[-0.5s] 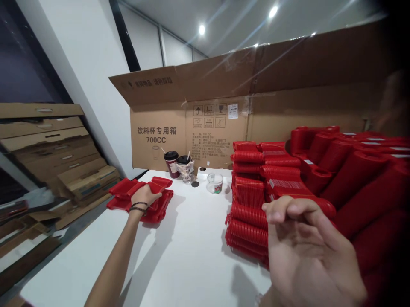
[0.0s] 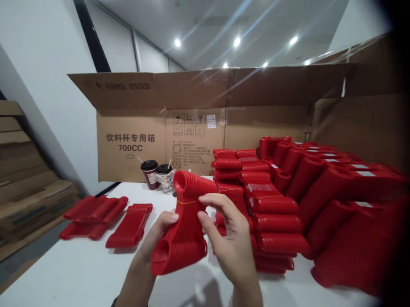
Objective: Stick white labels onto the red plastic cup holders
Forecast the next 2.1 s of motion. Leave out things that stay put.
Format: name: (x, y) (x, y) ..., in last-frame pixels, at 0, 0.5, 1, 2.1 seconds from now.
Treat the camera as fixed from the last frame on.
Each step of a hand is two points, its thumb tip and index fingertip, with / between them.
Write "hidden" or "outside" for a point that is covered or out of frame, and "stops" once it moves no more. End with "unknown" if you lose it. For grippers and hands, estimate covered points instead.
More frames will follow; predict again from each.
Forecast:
bundle of red plastic cup holders: (185, 223) (178, 230) (173, 221) hidden
thin yellow rubber band: (187, 202) (180, 206) (179, 208) hidden
left hand: (180, 217)/(194, 204) (186, 218)/(186, 219) (188, 212)/(190, 209) unknown
right hand: (205, 212)/(202, 204) (195, 206)/(187, 210) (190, 208)/(190, 216) (194, 210)/(182, 212)

